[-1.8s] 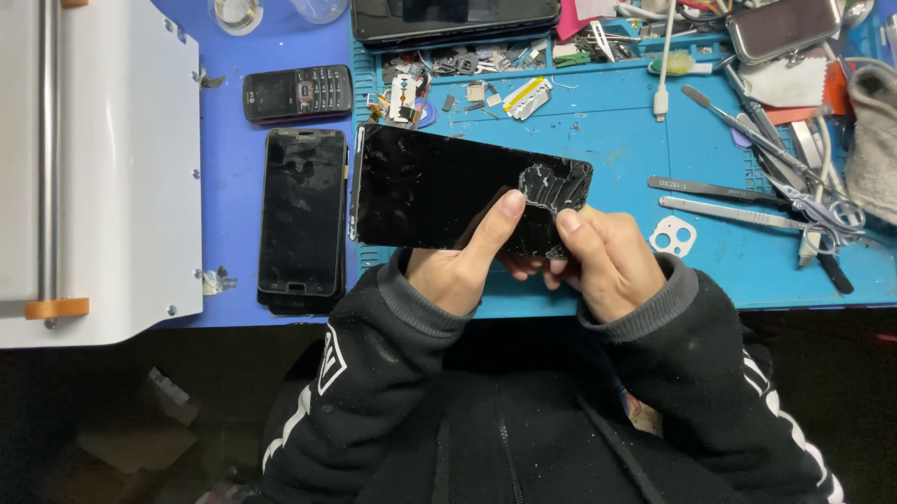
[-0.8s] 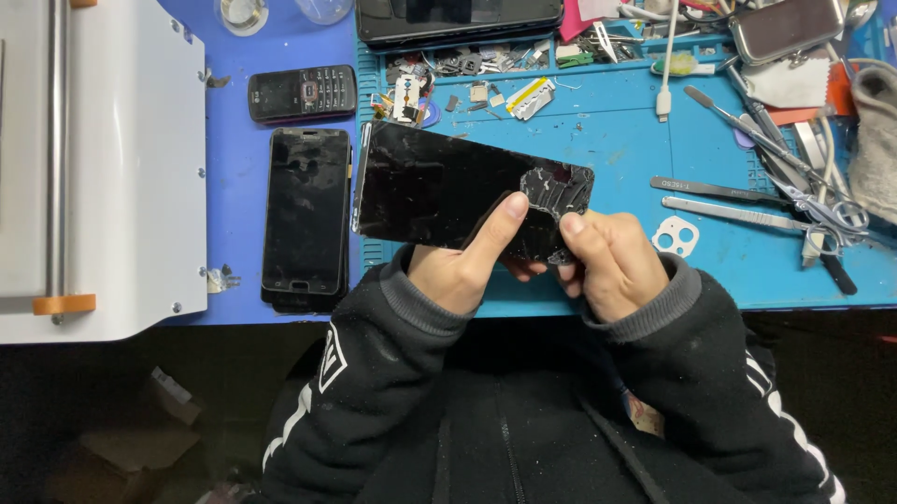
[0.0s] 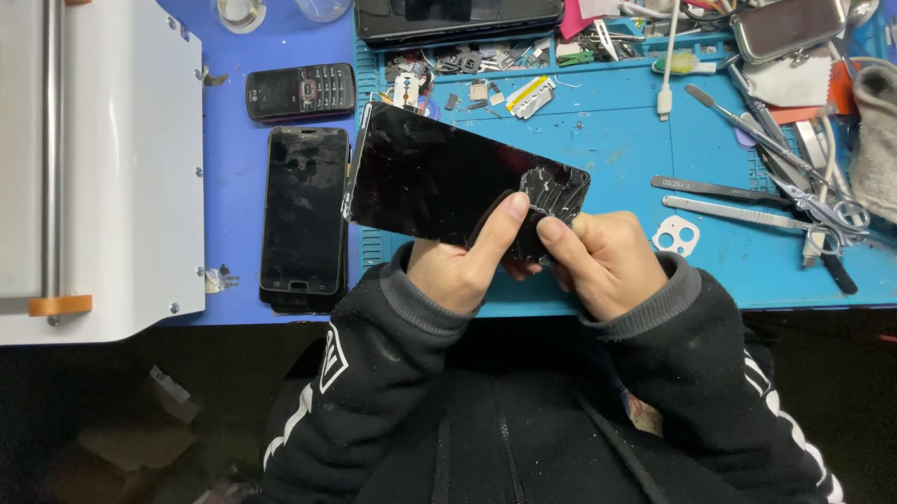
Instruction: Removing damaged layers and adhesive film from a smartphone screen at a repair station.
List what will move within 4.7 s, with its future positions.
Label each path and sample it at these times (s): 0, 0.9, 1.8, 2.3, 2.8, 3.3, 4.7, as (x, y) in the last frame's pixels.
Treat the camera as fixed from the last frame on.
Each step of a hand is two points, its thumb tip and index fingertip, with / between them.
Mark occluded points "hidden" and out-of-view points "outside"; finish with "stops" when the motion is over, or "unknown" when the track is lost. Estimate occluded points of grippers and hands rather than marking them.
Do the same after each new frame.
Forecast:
cracked black smartphone screen panel: (465, 183) (457, 176) (467, 182) (469, 182) (467, 174) (469, 172) (448, 158)
left hand: (520, 204)/(535, 216) (516, 200)/(524, 212) (526, 204)/(533, 211) (528, 205)/(532, 217) (524, 196)/(536, 205) (524, 194)/(536, 192) (498, 171)/(517, 176)
right hand: (547, 225)/(543, 269) (569, 225)/(551, 272) (545, 220)/(542, 235) (547, 219)/(555, 242) (554, 215)/(555, 234) (551, 216)/(553, 236) (571, 205)/(545, 237)

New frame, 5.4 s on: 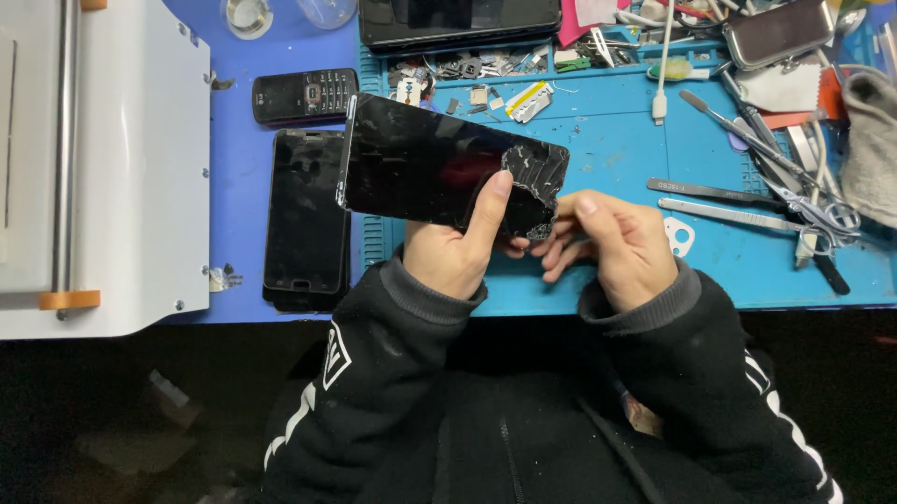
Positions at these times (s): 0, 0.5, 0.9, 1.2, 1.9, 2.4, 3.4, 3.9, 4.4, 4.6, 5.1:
right hand: (583, 201)/(545, 218) (570, 207)/(545, 227) (562, 217)/(541, 231) (557, 216)/(543, 237) (564, 214)/(541, 219) (569, 209)/(545, 227) (563, 210)/(552, 236) (572, 212)/(552, 239) (575, 212)/(548, 241) (554, 224)/(551, 235) (577, 204)/(544, 233)

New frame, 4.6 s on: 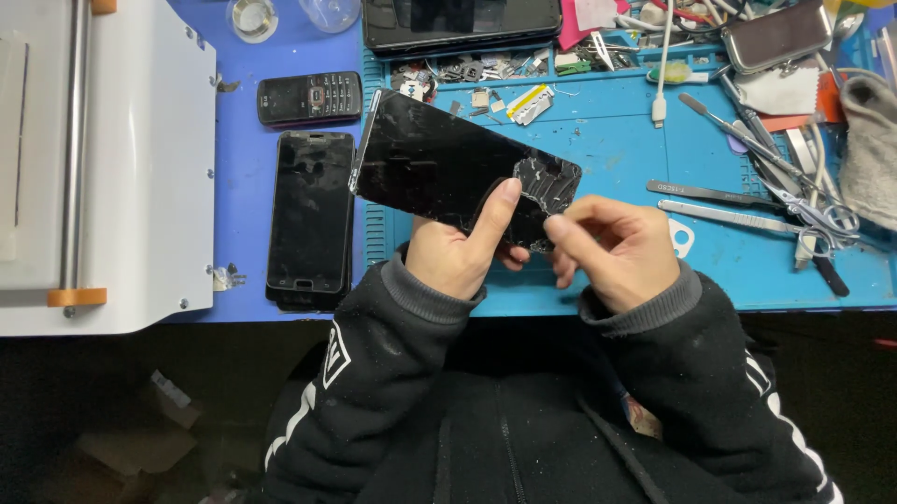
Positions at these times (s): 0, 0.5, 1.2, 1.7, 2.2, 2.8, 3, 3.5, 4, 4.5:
right hand: (555, 225)/(552, 237) (579, 206)/(546, 234) (578, 206)/(549, 224) (579, 202)/(551, 234) (569, 202)/(563, 214) (578, 200)/(571, 217) (590, 194)/(562, 197) (581, 199)/(562, 210) (573, 207)/(558, 219) (563, 211)/(558, 208)

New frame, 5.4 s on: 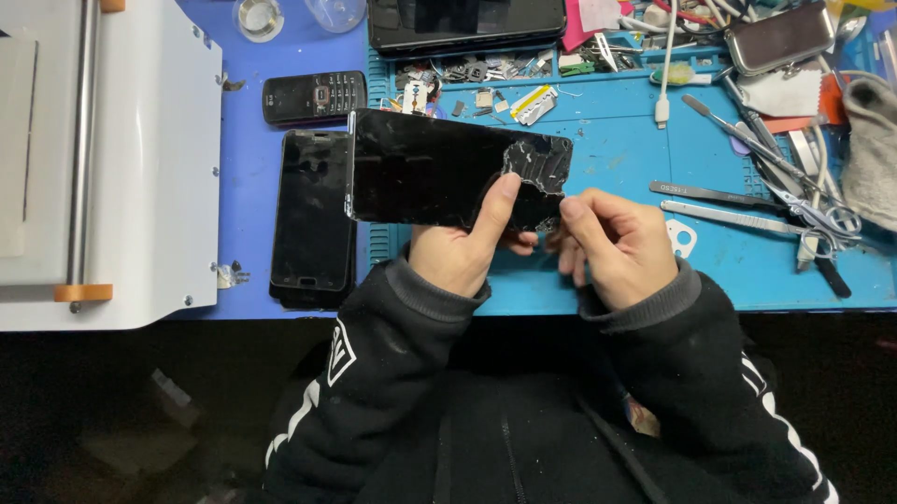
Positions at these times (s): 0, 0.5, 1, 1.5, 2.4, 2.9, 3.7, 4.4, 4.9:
cracked black smartphone screen panel: (458, 172) (458, 177) (454, 199) (462, 198) (460, 195) (460, 195) (473, 204) (470, 201) (465, 200)
left hand: (511, 183)/(524, 193) (517, 193)/(527, 196) (538, 208)/(541, 202) (542, 207)/(541, 198) (542, 200)/(540, 182) (539, 199)/(538, 184) (554, 209)/(550, 190) (545, 204)/(533, 177) (541, 205)/(536, 185)
right hand: (569, 205)/(559, 235) (562, 220)/(553, 223) (567, 201)/(559, 232) (569, 202)/(562, 238) (577, 206)/(563, 232) (571, 210)/(560, 232) (574, 202)/(555, 222) (565, 213)/(538, 213) (561, 210)/(539, 219)

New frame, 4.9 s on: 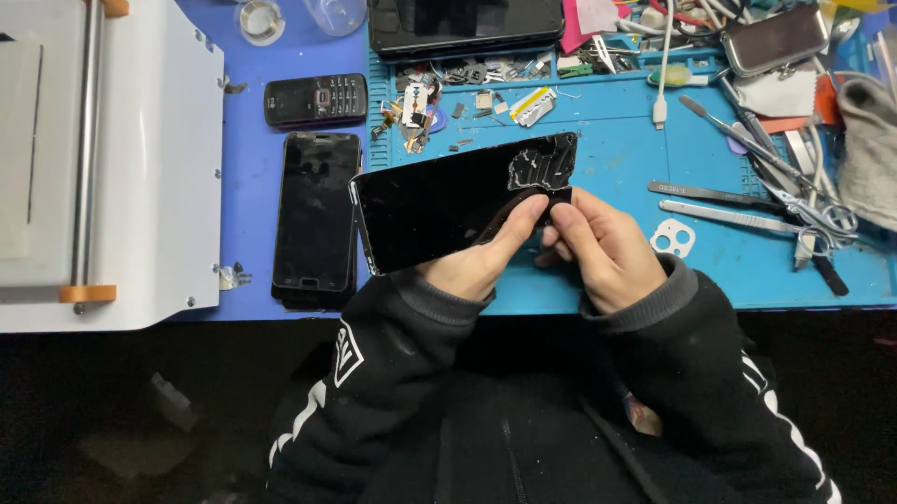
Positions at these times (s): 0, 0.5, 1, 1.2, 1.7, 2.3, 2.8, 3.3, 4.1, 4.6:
left hand: (539, 207)/(534, 187) (536, 208)/(537, 187) (541, 209)/(539, 190) (534, 206)/(532, 191) (532, 206)/(525, 192) (535, 209)/(531, 198) (533, 203)/(526, 188) (534, 208)/(532, 194) (542, 207)/(540, 199) (542, 212)/(541, 205)
right hand: (558, 212)/(536, 221) (560, 211)/(540, 225) (568, 210)/(544, 229) (560, 220)/(542, 231) (562, 214)/(555, 237) (558, 215)/(553, 234) (555, 221)/(547, 233) (556, 220)/(542, 231) (556, 212)/(546, 226) (555, 210)/(544, 223)

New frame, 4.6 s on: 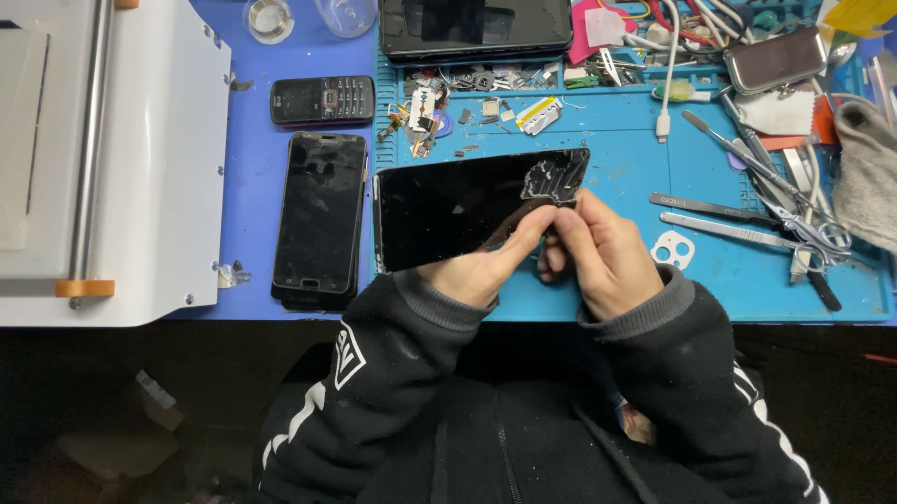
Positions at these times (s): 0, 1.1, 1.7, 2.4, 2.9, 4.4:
left hand: (548, 219)/(546, 212) (545, 216)/(545, 209) (543, 210)/(539, 198) (544, 216)/(550, 209) (543, 212)/(544, 200) (538, 209)/(534, 198)
right hand: (559, 218)/(547, 230) (553, 236)/(540, 230) (563, 235)/(550, 232) (554, 233)/(544, 232) (549, 240)/(541, 231) (558, 231)/(538, 228)

